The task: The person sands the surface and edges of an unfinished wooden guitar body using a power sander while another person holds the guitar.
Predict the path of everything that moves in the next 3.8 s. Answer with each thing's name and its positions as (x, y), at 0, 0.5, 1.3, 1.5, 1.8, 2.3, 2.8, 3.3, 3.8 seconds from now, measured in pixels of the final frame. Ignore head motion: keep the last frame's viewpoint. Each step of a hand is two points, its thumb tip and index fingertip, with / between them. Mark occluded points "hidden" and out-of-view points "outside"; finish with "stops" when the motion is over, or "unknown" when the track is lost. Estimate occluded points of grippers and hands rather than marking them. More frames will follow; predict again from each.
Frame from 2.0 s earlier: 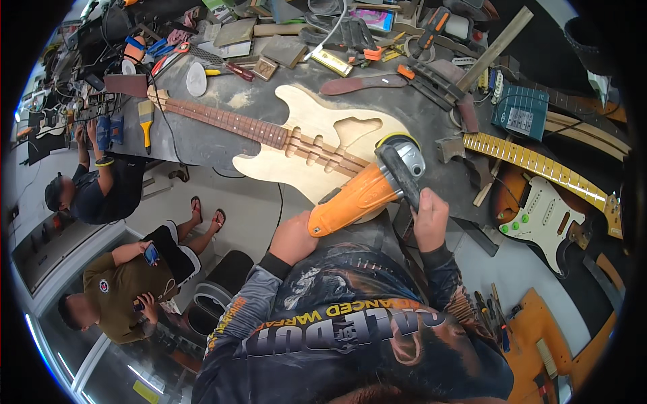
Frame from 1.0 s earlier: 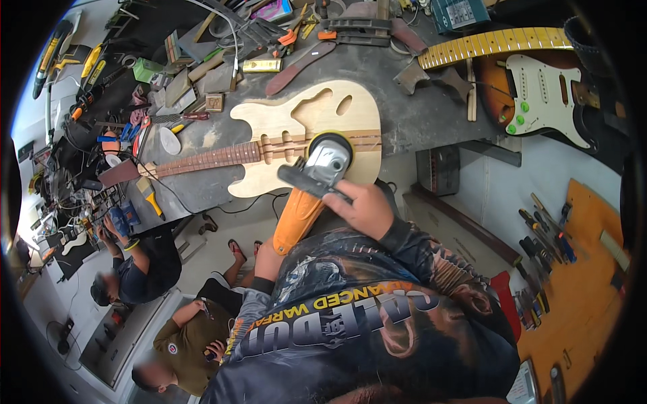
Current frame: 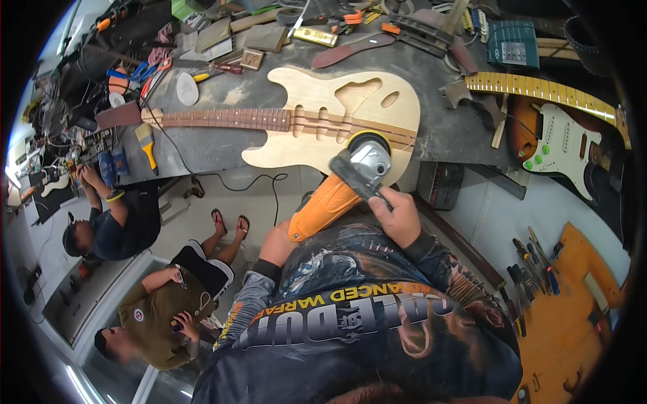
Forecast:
orange power sander: (344, 185) (323, 176) (317, 158) (312, 152) (306, 146) (317, 134) (314, 128) (312, 130) (320, 126)
left hand: (306, 233)/(297, 223) (301, 232)/(295, 223) (297, 218)/(293, 210) (296, 214)/(292, 207) (295, 211)/(292, 202) (308, 198)/(302, 194) (312, 196)/(309, 192) (317, 200)/(310, 193) (316, 193)/(312, 189)
right hand: (367, 197)/(371, 193) (338, 180)/(343, 176) (332, 150)/(338, 147) (325, 141)/(333, 140) (318, 132)/(330, 133) (346, 90)/(359, 110) (336, 71)/(355, 95) (332, 73)/(353, 95) (342, 69)/(359, 91)

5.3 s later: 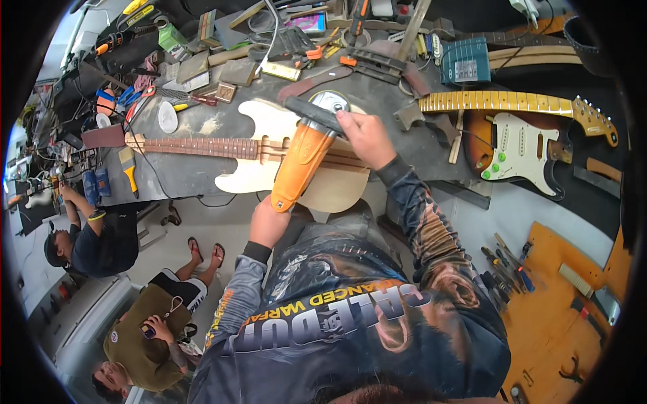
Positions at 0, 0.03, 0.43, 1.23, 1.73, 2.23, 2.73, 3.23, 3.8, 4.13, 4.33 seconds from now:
orange power sander: (310, 144) (313, 147) (331, 171) (253, 220) (259, 230) (220, 223) (272, 225) (303, 175) (263, 188) (278, 171) (265, 180)
left hand: (283, 206)/(283, 198) (284, 207)/(284, 199) (290, 221)/(288, 212) (248, 269)/(247, 261) (257, 273)/(253, 265) (236, 272)/(235, 269) (260, 272)/(259, 263) (254, 223)/(254, 212) (200, 191)/(205, 182) (206, 172)/(214, 165) (197, 175)/(207, 166)
right hand: (335, 114)/(337, 123) (341, 115)/(341, 122) (370, 154)/(368, 164) (258, 215)/(268, 219) (262, 221)/(274, 226) (206, 214)/(223, 215) (281, 222)/(291, 226) (329, 177)/(334, 180) (274, 212)/(284, 208) (287, 197)/(292, 205) (272, 207)/(278, 214)

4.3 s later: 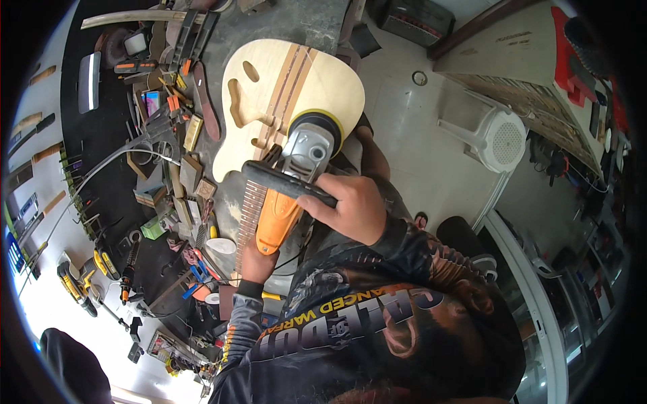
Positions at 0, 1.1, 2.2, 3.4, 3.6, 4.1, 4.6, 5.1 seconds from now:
orange power sander: (294, 179) (291, 167) (253, 111) (291, 161) (296, 174) (296, 170) (302, 182) (281, 140)
left hand: (275, 242)/(271, 228) (272, 237)/(269, 225) (249, 198)/(246, 189) (273, 230)/(271, 216) (277, 239)/(274, 225) (278, 236)/(275, 224) (282, 245)/(280, 233) (270, 215)/(266, 207)
right hand: (298, 195)/(320, 187) (296, 185)/(318, 177) (241, 100)/(279, 104) (297, 170)/(308, 159) (300, 189)/(317, 180) (301, 184)/(324, 177) (306, 203)/(326, 195) (278, 136)/(310, 136)

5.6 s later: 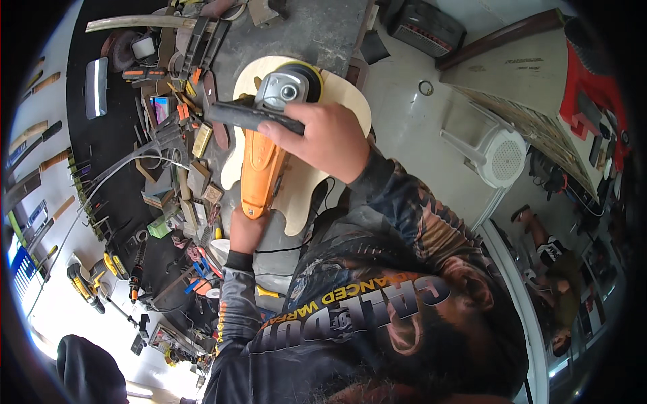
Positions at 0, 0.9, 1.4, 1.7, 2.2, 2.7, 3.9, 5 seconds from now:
orange power sander: (272, 132) (275, 137) (277, 136) (295, 174) (306, 196) (306, 186) (272, 122) (328, 201)
left hand: (264, 208)/(261, 201) (265, 211)/(263, 202) (268, 211)/(266, 204) (283, 237)/(279, 226) (290, 251)/(286, 241) (290, 245)/(287, 235) (282, 205)/(280, 201) (339, 256)/(334, 248)
right hand: (260, 128)/(296, 126) (265, 134)/(301, 133) (268, 134)/(302, 133) (296, 189)/(322, 183) (309, 218)/(329, 209) (311, 205)/(331, 196) (259, 107)/(290, 99) (328, 217)/(349, 202)

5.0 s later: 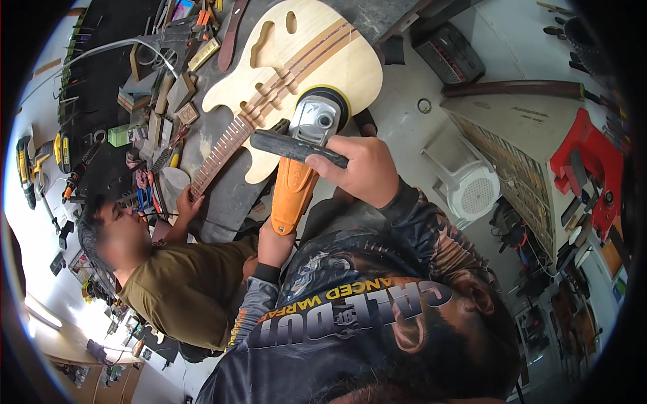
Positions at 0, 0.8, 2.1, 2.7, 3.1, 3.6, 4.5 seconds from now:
orange power sander: (304, 156) (312, 83) (308, 89) (303, 85) (302, 86) (302, 81) (309, 164)
left hand: (292, 224)/(288, 215) (299, 177)/(296, 165) (302, 178)/(298, 169) (296, 177)/(297, 167) (299, 177)/(298, 167) (302, 173)/(299, 161) (309, 232)/(307, 220)
right hand: (309, 159)/(333, 156) (319, 50)/(351, 60) (311, 61)/(339, 66) (308, 55)/(338, 63) (302, 59)/(331, 64) (304, 50)/(328, 53) (311, 164)/(334, 154)

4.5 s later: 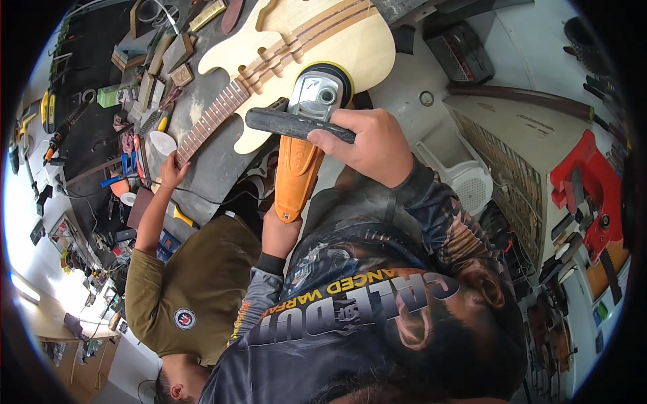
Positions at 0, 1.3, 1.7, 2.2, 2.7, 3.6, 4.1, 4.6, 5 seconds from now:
orange power sander: (305, 138) (299, 151) (302, 150) (302, 134) (318, 88) (319, 75) (311, 138) (309, 134) (321, 86)
left hand: (296, 211)/(295, 198) (294, 220)/(291, 209) (293, 218)/(290, 209) (294, 212)/(291, 200) (299, 179)/(296, 167) (305, 167)/(302, 153) (301, 208)/(298, 194) (299, 205)/(295, 193) (305, 174)/(303, 161)
right hand: (311, 136)/(335, 130) (302, 154)/(331, 150) (302, 154)/(330, 149) (307, 131)/(332, 129) (331, 67)/(353, 70) (335, 44)/(358, 52) (317, 132)/(343, 130) (316, 126)/(342, 124) (336, 57)/(359, 64)

